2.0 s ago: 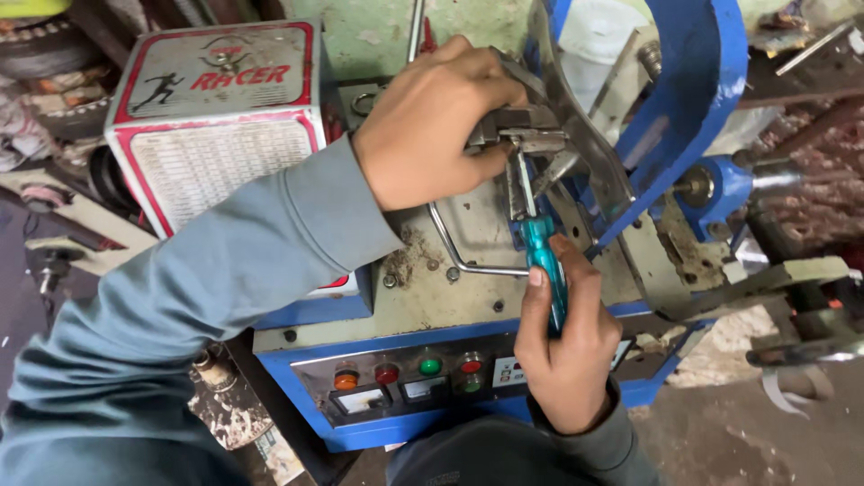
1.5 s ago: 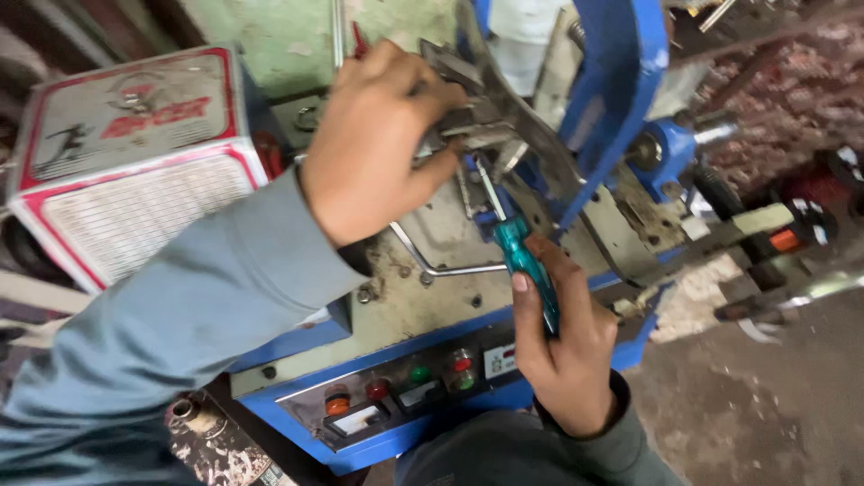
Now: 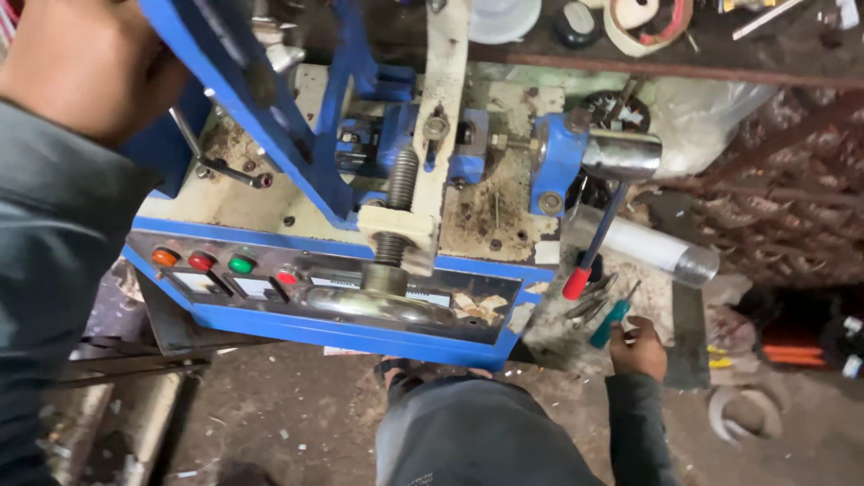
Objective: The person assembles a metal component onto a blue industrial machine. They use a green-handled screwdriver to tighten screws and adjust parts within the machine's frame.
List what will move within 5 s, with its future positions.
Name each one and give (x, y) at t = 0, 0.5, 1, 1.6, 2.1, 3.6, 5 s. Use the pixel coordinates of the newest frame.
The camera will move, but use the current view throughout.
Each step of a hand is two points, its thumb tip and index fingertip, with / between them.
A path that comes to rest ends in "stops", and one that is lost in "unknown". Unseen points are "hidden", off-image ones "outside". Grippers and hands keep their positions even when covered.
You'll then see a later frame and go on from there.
green-handled screwdriver: (614, 317) (524, 331) stops
metal clamp assembly with curved guide plate: hidden (379, 16) (281, 10) (173, 3) (166, 6) outside outside
left hand: (186, 54)/(181, 38) (350, 21)/outside (267, 19)/outside (196, 24)/outside (177, 28)/outside (184, 20)/outside (191, 17)/outside
right hand: (616, 325)/(633, 318) (651, 311)/(641, 293) (275, 229)/(243, 183) (209, 305)/(179, 269) outside outside outside

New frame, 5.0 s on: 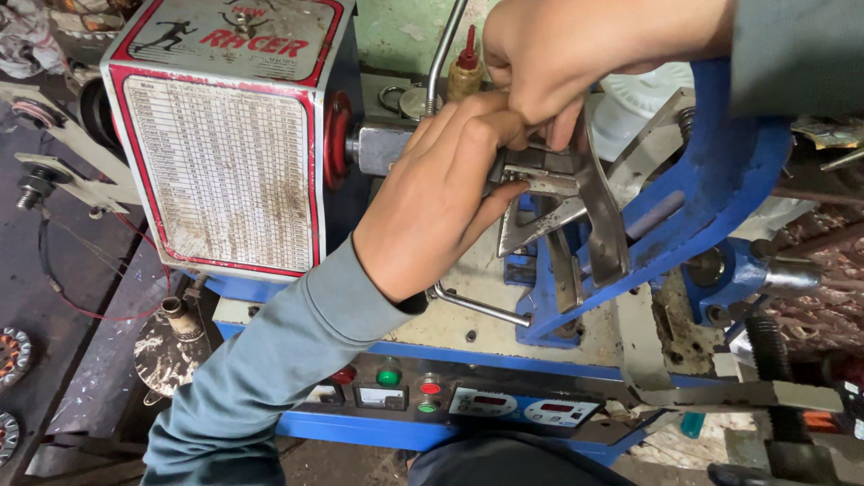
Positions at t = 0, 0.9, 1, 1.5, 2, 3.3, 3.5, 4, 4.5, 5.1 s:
green-handled screwdriver: (693, 423) (693, 423) (693, 423) (693, 423) (693, 423) (693, 423) (693, 423) (693, 423) (693, 423) (700, 403)
metal clamp assembly with curved guide plate: (543, 169) (532, 174) (534, 171) (533, 171) (534, 170) (537, 174) (530, 167) (536, 170) (544, 165) (553, 184)
left hand: (516, 192)/(507, 135) (506, 194)/(494, 144) (504, 195)/(492, 145) (499, 195)/(490, 144) (505, 193)/(489, 146) (504, 195)/(493, 146) (506, 193)/(495, 142) (506, 195)/(514, 121) (515, 186)/(531, 131) (528, 210)/(550, 147)
right hand: (544, 126)/(536, 106) (548, 142)/(540, 103) (555, 140)/(539, 96) (559, 133)/(533, 111) (560, 137)/(551, 115) (566, 136)/(535, 110) (565, 127)/(536, 112) (661, 275)/(663, 241) (716, 413)/(716, 408) (677, 391)/(674, 401)

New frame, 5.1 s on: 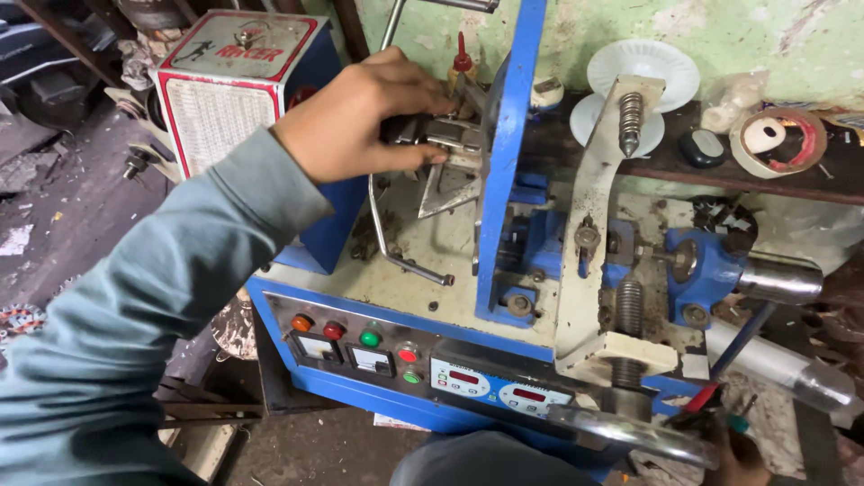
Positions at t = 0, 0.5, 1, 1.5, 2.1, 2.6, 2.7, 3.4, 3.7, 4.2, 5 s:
green-handled screwdriver: (738, 423) (718, 418) (709, 404) (752, 436) (641, 363) (405, 210) (408, 210) (412, 211) (406, 210) (398, 203) (409, 218)
metal clamp assembly with curved guide plate: (452, 139) (431, 123) (408, 135) (396, 132) (451, 120) (452, 133) (452, 133) (450, 131) (451, 132) (450, 134) (460, 133)
left hand: (431, 162)/(446, 106) (417, 152)/(439, 97) (453, 147)/(461, 93) (398, 167)/(422, 112) (421, 162)/(439, 81) (412, 164)/(431, 98) (411, 163)/(430, 100) (411, 163)/(424, 101) (412, 164)/(425, 100) (411, 169)/(428, 101) (435, 152)/(426, 95)
right hand: (709, 404)/(710, 417) (661, 410)/(691, 425) (663, 411)/(689, 410) (713, 442)/(751, 447) (534, 365)/(575, 358) (383, 250)/(372, 219) (384, 252)/(371, 222) (392, 254)/(367, 229) (384, 254)/(362, 232) (369, 243)/(367, 218) (368, 239)/(397, 201)

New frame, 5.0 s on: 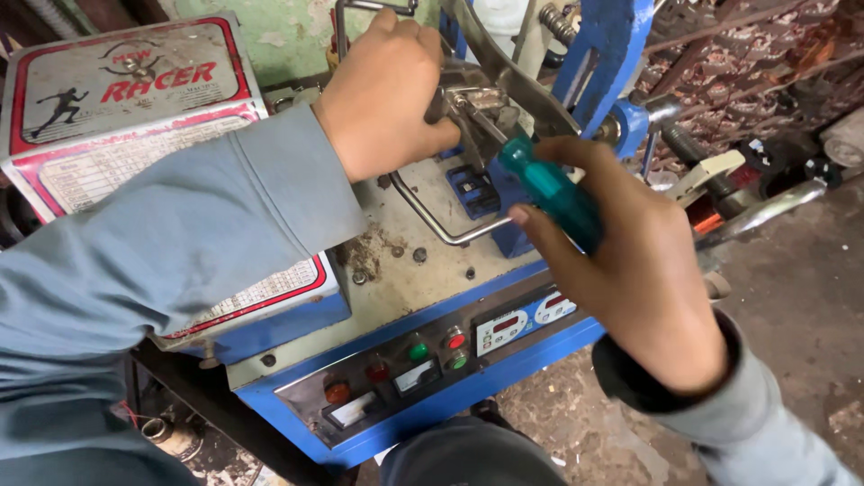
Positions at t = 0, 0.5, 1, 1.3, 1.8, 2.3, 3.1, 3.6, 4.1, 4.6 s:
green-handled screwdriver: (532, 171) (514, 187) (511, 185) (504, 171) (510, 167) (529, 176) (511, 184) stops
left hand: (450, 127)/(416, 74) (451, 121)/(425, 65) (448, 127)/(424, 68) (447, 130)/(423, 71) (447, 133)/(423, 73) (450, 132)/(429, 67) (447, 131)/(427, 73) (450, 129)/(432, 68) stops
right hand: (533, 203)/(547, 148) (497, 214)/(528, 176) (494, 207)/(538, 181) (510, 185)/(528, 148) (522, 173)/(532, 146) (532, 180)/(560, 144) (518, 208)/(528, 167) (512, 200)/(524, 172) (518, 207)/(529, 172) (510, 201)/(522, 168)

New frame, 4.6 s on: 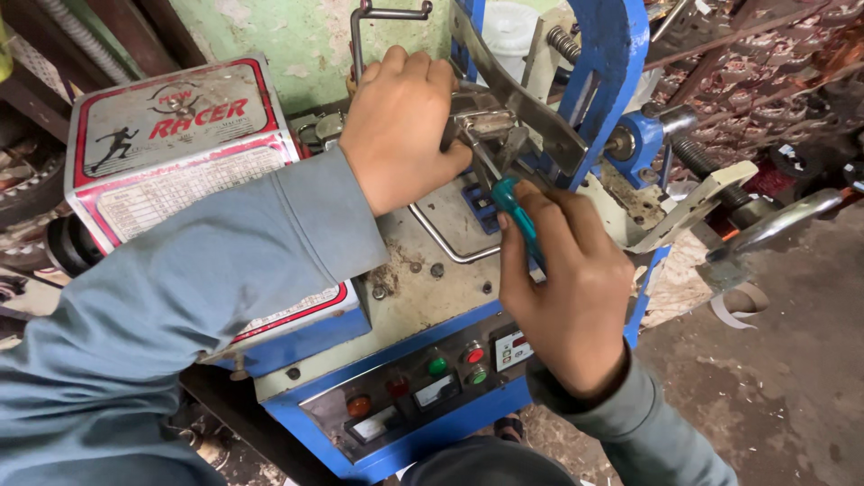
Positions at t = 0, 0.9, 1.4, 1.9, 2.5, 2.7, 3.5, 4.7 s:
green-handled screwdriver: (509, 198) (528, 194) (513, 204) (518, 201) (519, 207) (517, 206) (529, 205) (508, 214)
left hand: (459, 146)/(438, 93) (454, 148)/(435, 89) (452, 161)/(443, 85) (473, 167)/(459, 80) (456, 132)/(464, 93) (454, 132)/(461, 95) (451, 130)/(458, 94) (449, 129)/(452, 96)
right hand: (511, 219)/(521, 187) (531, 204)/(552, 174) (501, 226)/(542, 186) (510, 231)/(549, 192) (522, 235)/(539, 214) (520, 233)/(536, 213) (526, 225)/(565, 206) (517, 247)/(537, 236)

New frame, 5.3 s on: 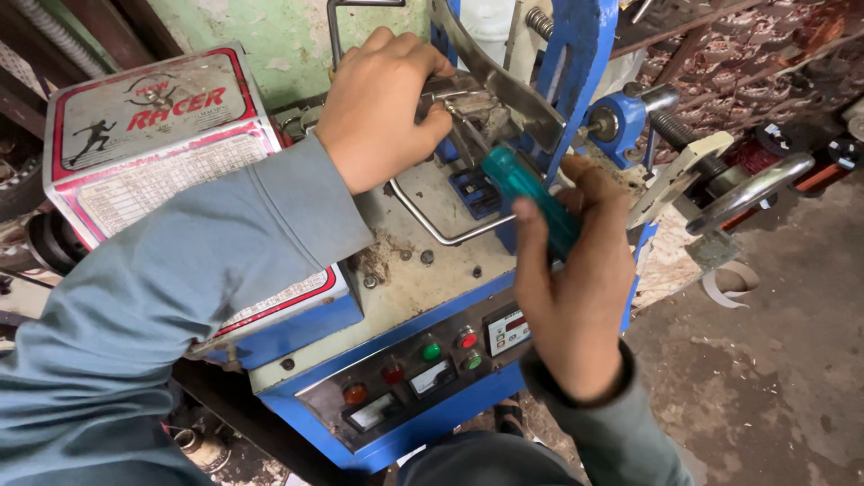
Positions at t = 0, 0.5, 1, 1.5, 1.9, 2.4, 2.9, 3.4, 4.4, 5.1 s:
green-handled screwdriver: (513, 178) (515, 175) (520, 175) (508, 182) (520, 167) (504, 175) (503, 175) (494, 165) (502, 163) (501, 166)
right hand: (529, 211)/(574, 167) (522, 215)/(569, 182) (537, 200)/(573, 173) (528, 209)/(547, 181) (530, 192)/(565, 167) (512, 209)/(527, 168) (504, 193)/(523, 158) (510, 199)/(512, 164) (521, 197)/(505, 170) (515, 199)/(489, 180)

